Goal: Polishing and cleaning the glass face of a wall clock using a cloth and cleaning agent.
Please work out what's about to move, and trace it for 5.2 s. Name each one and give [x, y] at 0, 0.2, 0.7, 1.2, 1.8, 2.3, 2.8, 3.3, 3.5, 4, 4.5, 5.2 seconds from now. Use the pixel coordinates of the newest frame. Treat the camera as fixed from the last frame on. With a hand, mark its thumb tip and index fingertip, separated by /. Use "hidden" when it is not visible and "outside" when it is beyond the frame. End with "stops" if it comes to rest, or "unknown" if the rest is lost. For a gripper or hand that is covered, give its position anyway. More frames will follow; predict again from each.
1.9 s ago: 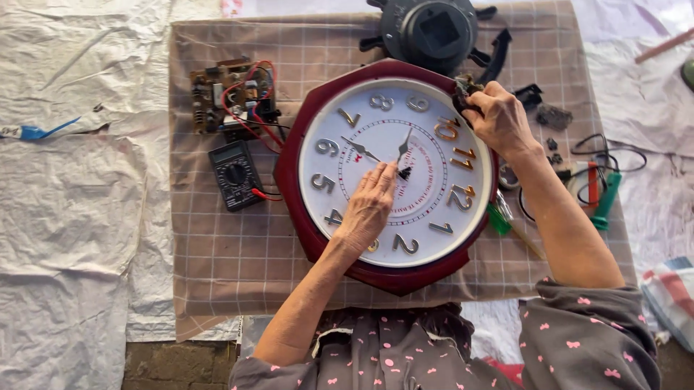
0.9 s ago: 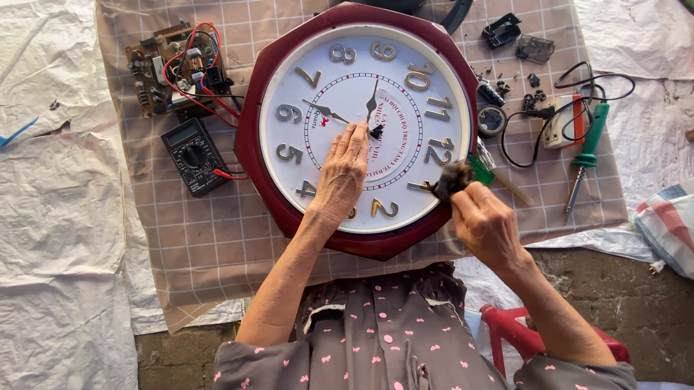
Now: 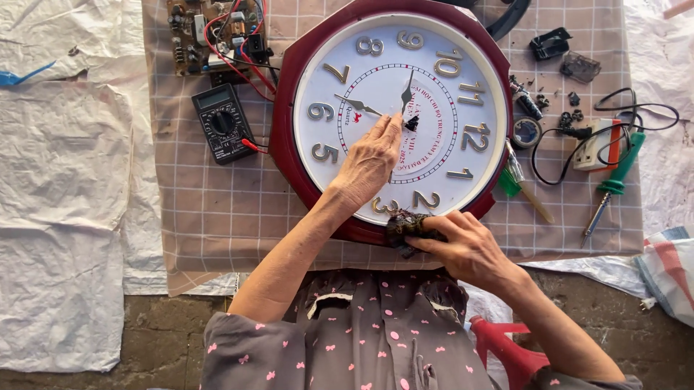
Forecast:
dark crumpled cleaning cloth: [407, 232] [367, 232] [357, 234] [360, 239] [362, 256] [361, 253] [331, 204] [286, 131] [286, 130] [281, 69] [263, 76] [263, 76]
left hand: [383, 149]/[399, 129] [385, 148]/[397, 129] [383, 146]/[397, 127] [378, 148]/[395, 128] [365, 282]/[350, 256] [342, 261]/[350, 253] [341, 238]/[329, 216] [307, 171]/[287, 147] [310, 173]/[288, 138] [285, 111]/[279, 80] [316, 290]/[314, 300] [334, 320]/[334, 314]
right hand: [430, 243]/[416, 240] [389, 241]/[374, 242] [375, 240]/[365, 234] [417, 148]/[404, 127] [416, 140]/[398, 124] [416, 139]/[397, 124] [414, 140]/[395, 123] [414, 141]/[399, 126] [415, 142]/[398, 124] stops

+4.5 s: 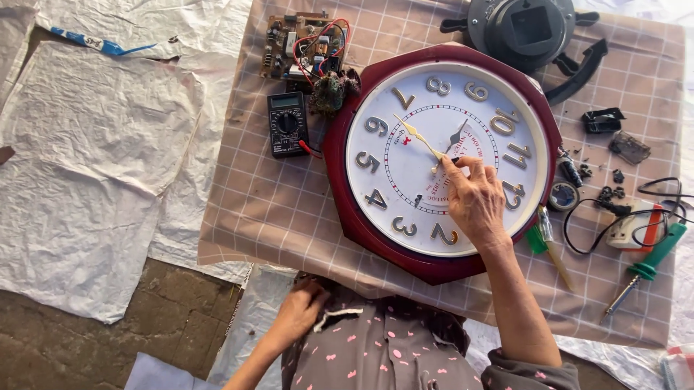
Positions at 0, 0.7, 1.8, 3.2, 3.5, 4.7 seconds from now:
left hand: [327, 294]/[323, 303] [338, 325]/[339, 321] [365, 327]/[356, 340] [371, 337]/[361, 333] [370, 340]/[347, 332] [370, 326]/[345, 321]

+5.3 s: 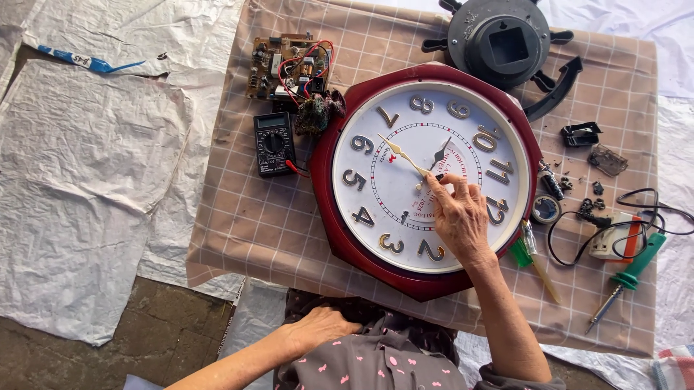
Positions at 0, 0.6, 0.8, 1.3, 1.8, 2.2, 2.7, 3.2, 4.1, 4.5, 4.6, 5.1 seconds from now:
left hand: [363, 348]/[340, 337] [366, 346]/[357, 340] [361, 337]/[350, 341] [365, 346]/[354, 338] [376, 337]/[355, 335] [372, 339]/[354, 337] [373, 340]/[349, 335] [354, 344]/[343, 338] [355, 343]/[349, 342] [366, 342]/[344, 339] [364, 344]/[342, 338] [358, 324]/[351, 331]

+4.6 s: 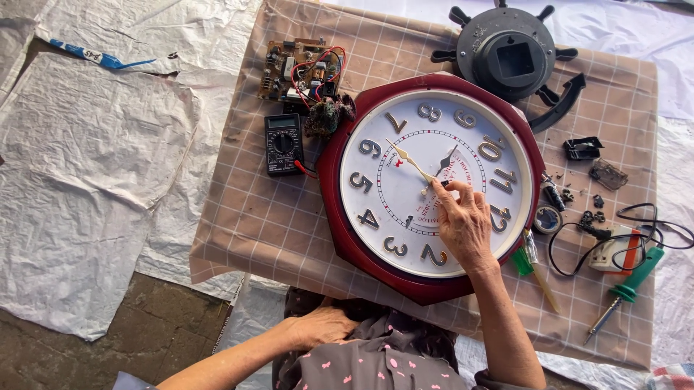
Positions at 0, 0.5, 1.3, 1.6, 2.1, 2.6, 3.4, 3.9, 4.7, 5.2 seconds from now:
dark crumpled cleaning cloth: [330, 116] [330, 116] [330, 116] [330, 116] [330, 116] [330, 116] [330, 116] [330, 116] [324, 147] [350, 103]
left hand: [365, 344]/[343, 339] [358, 325]/[351, 332] [355, 331]/[355, 334] [350, 328]/[365, 326] [351, 337]/[353, 340] [363, 328]/[359, 342] [362, 299]/[357, 304] [365, 261]/[358, 269] [327, 161]/[331, 162] [376, 144]/[370, 118]

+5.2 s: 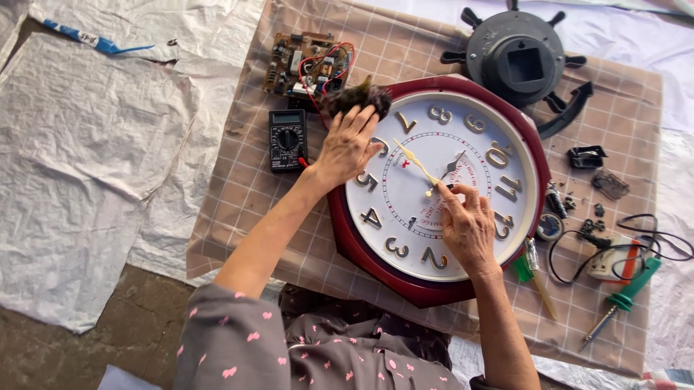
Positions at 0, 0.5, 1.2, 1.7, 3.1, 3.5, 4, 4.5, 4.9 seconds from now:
dark crumpled cleaning cloth: [358, 101] [438, 73] [338, 171] [377, 99] [190, 74] [255, 161] [395, 243] [467, 288] [483, 241]
left hand: [382, 144]/[377, 117] [438, 116]/[443, 90] [350, 234]/[345, 202] [392, 149]/[380, 121] [179, 82]/[171, 79] [246, 149]/[246, 150] [388, 242]/[389, 227] [406, 258]/[407, 252] [399, 270]/[391, 250]
right hand: [448, 209]/[441, 185] [448, 210]/[441, 184] [446, 209]/[438, 185] [448, 209]/[439, 184] [448, 207]/[438, 184] [445, 207]/[437, 183] [402, 310]/[422, 225] [480, 310]/[488, 299] [482, 248]/[489, 239]

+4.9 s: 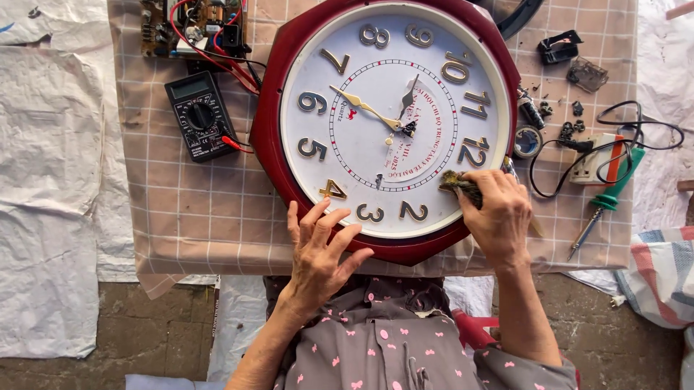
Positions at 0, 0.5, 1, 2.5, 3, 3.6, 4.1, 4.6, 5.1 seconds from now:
dark crumpled cleaning cloth: [461, 186] [444, 189] [427, 189] [413, 215] [391, 206] [369, 223] [357, 192] [342, 187] [317, 192]
left hand: [373, 247]/[358, 228] [368, 252]/[352, 227] [368, 253]/[352, 228] [364, 253]/[350, 226] [364, 253]/[350, 225] stops
right hand: [460, 190]/[466, 180] [443, 195]/[446, 183] [425, 197]/[428, 184] [415, 225]/[413, 212] [399, 219]/[393, 205] [378, 235]/[369, 223] [362, 207]/[356, 191] [348, 195]/[340, 182] [333, 202]/[318, 192]

